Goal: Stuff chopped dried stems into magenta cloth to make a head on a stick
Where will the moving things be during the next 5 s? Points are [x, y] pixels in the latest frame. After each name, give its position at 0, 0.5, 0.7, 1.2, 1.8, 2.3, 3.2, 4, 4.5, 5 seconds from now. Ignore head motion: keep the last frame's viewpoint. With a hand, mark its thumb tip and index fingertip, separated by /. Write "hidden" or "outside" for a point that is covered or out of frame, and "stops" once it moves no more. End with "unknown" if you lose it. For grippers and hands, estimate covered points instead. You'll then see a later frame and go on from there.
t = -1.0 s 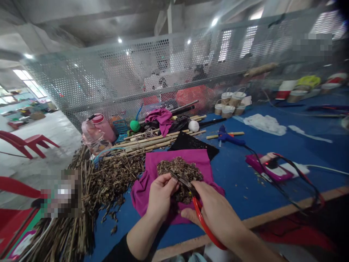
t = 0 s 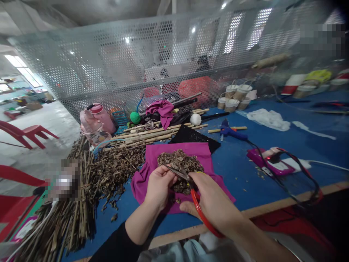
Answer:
scissors with red and yellow handles: [194, 191] [199, 195] [208, 195] [235, 177] [239, 181] [237, 197] [206, 186] [214, 192] [202, 184] [214, 193]
left hand: [179, 169]/[174, 169] [179, 170]/[174, 169] [171, 166]/[170, 164] [200, 176]/[201, 163] [189, 158]/[195, 159] [188, 180]/[182, 160] [176, 173]/[182, 170] [172, 170]/[168, 160] [175, 173]/[177, 171] [172, 171]/[175, 165]
right hand: [183, 201]/[185, 180] [187, 190]/[192, 194] [198, 200]/[198, 190] [222, 173]/[222, 170] [227, 177]/[224, 175] [234, 184]/[216, 190] [194, 166]/[194, 190] [200, 171]/[206, 207] [189, 170]/[195, 190] [199, 169]/[203, 203]

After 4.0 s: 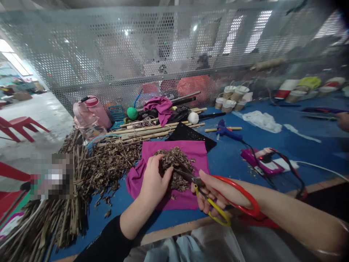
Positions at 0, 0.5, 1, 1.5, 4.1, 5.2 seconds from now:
scissors with red and yellow handles: [210, 189] [198, 181] [210, 190] [200, 184] [240, 209] [200, 180]
left hand: [169, 167]/[165, 156] [171, 169]/[174, 168] [168, 168]/[171, 162] [167, 167]/[169, 166] [175, 162]/[177, 159] [168, 170]/[173, 166]
right hand: [197, 168]/[201, 204] [186, 167]/[191, 187] [196, 167]/[198, 199] [187, 170]/[191, 191] [251, 195]/[223, 216] [186, 167]/[192, 188]

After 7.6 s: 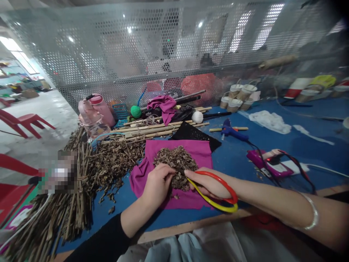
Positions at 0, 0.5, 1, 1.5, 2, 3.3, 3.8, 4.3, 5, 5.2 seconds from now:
scissors with red and yellow handles: [198, 182] [240, 204] [207, 181] [218, 183] [213, 197] [208, 190] [224, 196] [240, 202] [224, 187] [208, 177]
left hand: [172, 173]/[177, 174] [169, 166]/[163, 154] [167, 166]/[172, 162] [161, 164]/[156, 159] [164, 170]/[165, 167] [175, 165]/[167, 156] [159, 158]/[161, 155] [158, 161]/[163, 159] [181, 170]/[182, 162] [180, 171]/[182, 166]
right hand: [184, 167]/[192, 189] [238, 184]/[222, 207] [193, 158]/[195, 185] [205, 165]/[205, 191] [193, 179]/[213, 217] [195, 173]/[200, 198] unknown

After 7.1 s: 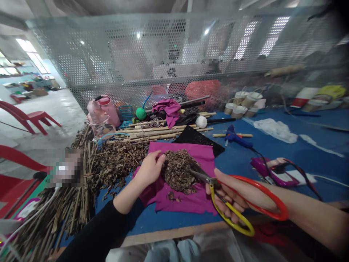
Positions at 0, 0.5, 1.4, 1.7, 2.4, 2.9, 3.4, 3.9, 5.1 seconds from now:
scissors with red and yellow handles: [225, 190] [210, 189] [247, 198] [263, 202] [220, 184] [232, 181] [221, 189] [210, 191] [209, 187]
left hand: [164, 156]/[163, 151] [166, 162]/[168, 158] [164, 158]/[165, 153] [204, 177]/[199, 163] [185, 167]/[182, 161] [183, 161]/[179, 154] [180, 164]/[183, 162] [181, 164]/[178, 161] [188, 181]/[191, 180]
right hand: [211, 168]/[213, 200] [197, 165]/[196, 194] unknown

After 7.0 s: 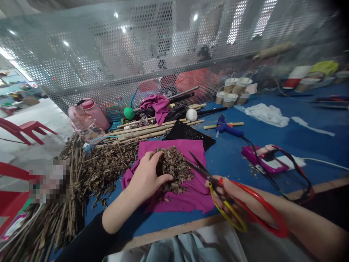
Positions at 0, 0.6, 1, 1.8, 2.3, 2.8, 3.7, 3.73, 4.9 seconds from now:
scissors with red and yellow handles: [224, 189] [206, 185] [224, 187] [185, 169] [197, 173] [211, 146] [210, 150] stops
pile of chopped dried stems: [173, 169] [170, 168] [170, 168] [166, 168] [165, 170] [162, 173] stops
magenta cloth sheet: [170, 175] [170, 175] [170, 175] [170, 175] [170, 175] [170, 175] [164, 183] [164, 183] [167, 183]
left hand: [170, 177]/[163, 154] [173, 177]/[174, 178] [173, 181]/[175, 179] [149, 163]/[140, 150] [141, 163]/[137, 153] [147, 196]/[140, 179] [120, 190]/[116, 179] [123, 192]/[120, 181] [126, 208]/[128, 209]
right hand: [220, 178]/[217, 200] [207, 185]/[201, 175] [211, 187]/[213, 177] [172, 173]/[183, 163] [191, 189]/[196, 169] [208, 148]/[213, 144] [159, 189]/[153, 184] [163, 195]/[158, 189] [206, 190]/[200, 184]

